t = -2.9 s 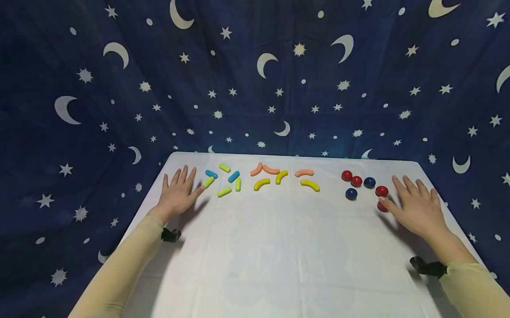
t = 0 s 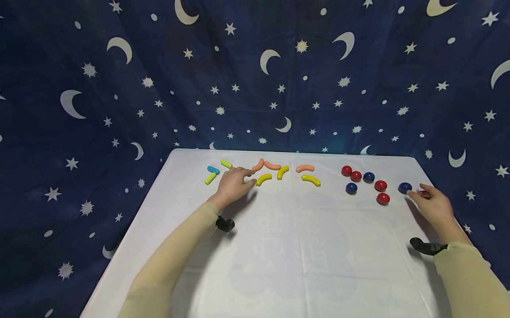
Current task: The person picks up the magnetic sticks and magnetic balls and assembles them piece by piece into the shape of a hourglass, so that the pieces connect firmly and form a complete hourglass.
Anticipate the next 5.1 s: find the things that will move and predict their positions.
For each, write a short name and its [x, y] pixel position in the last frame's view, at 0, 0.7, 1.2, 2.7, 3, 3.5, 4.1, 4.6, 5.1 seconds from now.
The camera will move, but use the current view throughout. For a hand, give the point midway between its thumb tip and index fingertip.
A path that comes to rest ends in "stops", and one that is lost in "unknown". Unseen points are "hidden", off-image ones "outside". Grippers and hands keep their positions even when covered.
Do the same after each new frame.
yellow curved magnetic stick: [264, 178] [264, 178] [266, 177] [265, 179] [266, 182] [264, 185] [262, 187] [260, 193] [264, 196]
blue magnetic ball: [405, 188] [405, 188] [405, 188] [406, 188] [408, 187] [405, 182] [373, 176] [332, 189] [314, 196]
left hand: [256, 177] [265, 177] [268, 178] [265, 182] [266, 184] [264, 187] [262, 189] [261, 196] [265, 199]
right hand: [423, 189] [419, 190] [419, 189] [415, 191] [417, 189] [413, 183] [378, 177] [335, 190] [316, 198]

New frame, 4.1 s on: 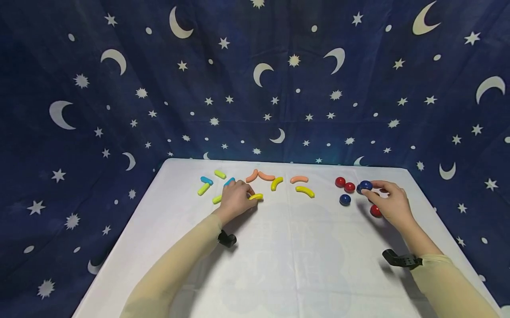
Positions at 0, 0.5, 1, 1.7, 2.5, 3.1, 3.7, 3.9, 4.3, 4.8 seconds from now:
yellow curved magnetic stick: [255, 197] [253, 203] [257, 206] [263, 209] [265, 209] [266, 211] [267, 212] [266, 214] [264, 221] [259, 224]
blue magnetic ball: [366, 186] [325, 199] [307, 207] [287, 213] [280, 212] [280, 212] [280, 212] [278, 214] [276, 214] [271, 214]
left hand: [255, 200] [254, 206] [258, 209] [264, 213] [266, 213] [267, 214] [268, 216] stops
right hand: [371, 187] [328, 200] [309, 209] [289, 214] [282, 214] [282, 214] [282, 214] [281, 215] [278, 214] [276, 212]

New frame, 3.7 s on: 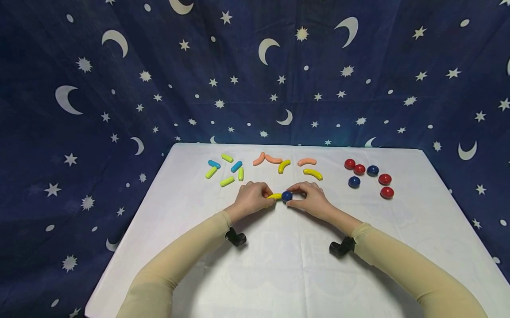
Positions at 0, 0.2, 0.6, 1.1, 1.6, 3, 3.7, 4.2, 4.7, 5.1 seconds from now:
yellow curved magnetic stick: [273, 196] [273, 198] [271, 205] [265, 207] [260, 207] [259, 207] stops
blue magnetic ball: [287, 196] [285, 198] [283, 198] [277, 198] [272, 197] stops
left hand: [275, 200] [274, 202] [274, 204] [272, 203] [268, 203] [263, 206] stops
right hand: [289, 198] [288, 199] [285, 199] [283, 197] [310, 172] [316, 172] stops

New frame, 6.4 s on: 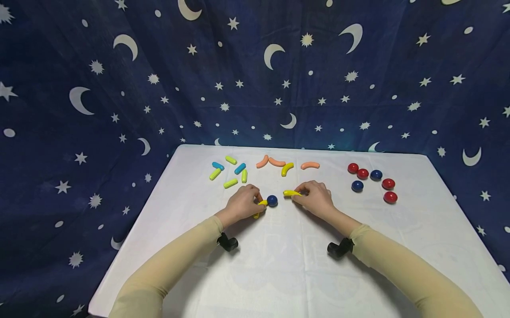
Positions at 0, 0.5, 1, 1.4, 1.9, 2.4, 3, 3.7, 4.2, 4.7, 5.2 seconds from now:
yellow curved magnetic stick: [261, 205] [261, 205] [260, 205] [260, 205] [262, 219] [260, 223] [259, 225] stops
blue magnetic ball: [273, 201] [272, 200] [272, 201] [272, 201] [270, 207] [269, 209] [266, 212] stops
yellow curved magnetic stick: [293, 193] [289, 198] [287, 198] [287, 199] [283, 199] [281, 198] [279, 200] [276, 198] stops
right hand: [297, 196] [292, 201] [290, 202] [290, 202] [284, 200] [280, 200] [286, 202] [281, 199] [282, 198] [322, 179] [395, 177]

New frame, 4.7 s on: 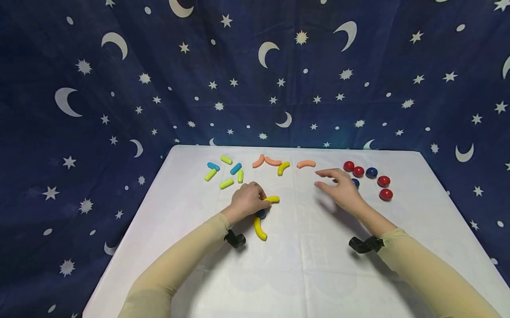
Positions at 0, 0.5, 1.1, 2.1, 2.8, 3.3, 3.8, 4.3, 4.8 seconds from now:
red magnetic ball: [386, 194] [386, 194] [385, 194] [386, 194] [384, 190] [383, 187] [319, 191] [289, 198] [286, 201]
right hand: [319, 178] [391, 175] [396, 191] [393, 194] unknown

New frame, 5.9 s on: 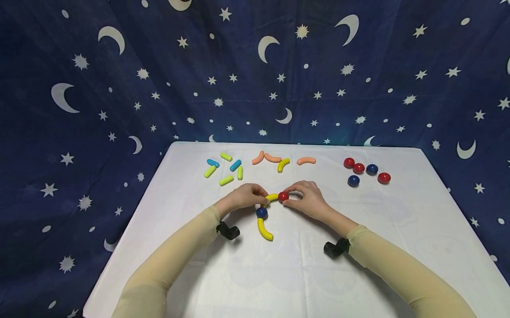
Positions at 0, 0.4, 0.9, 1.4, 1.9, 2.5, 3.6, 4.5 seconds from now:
yellow curved magnetic stick: [263, 231] [274, 236] stops
yellow curved magnetic stick: [270, 198] [269, 203] [266, 205] [263, 206] stops
pink curved magnetic stick: [306, 160] [306, 160] [306, 160] [306, 160] [306, 160] [306, 161] [305, 171] [291, 193]
right hand: [286, 199] [284, 198] [282, 196] [305, 169] [312, 159] [310, 163] [310, 173] [296, 196]

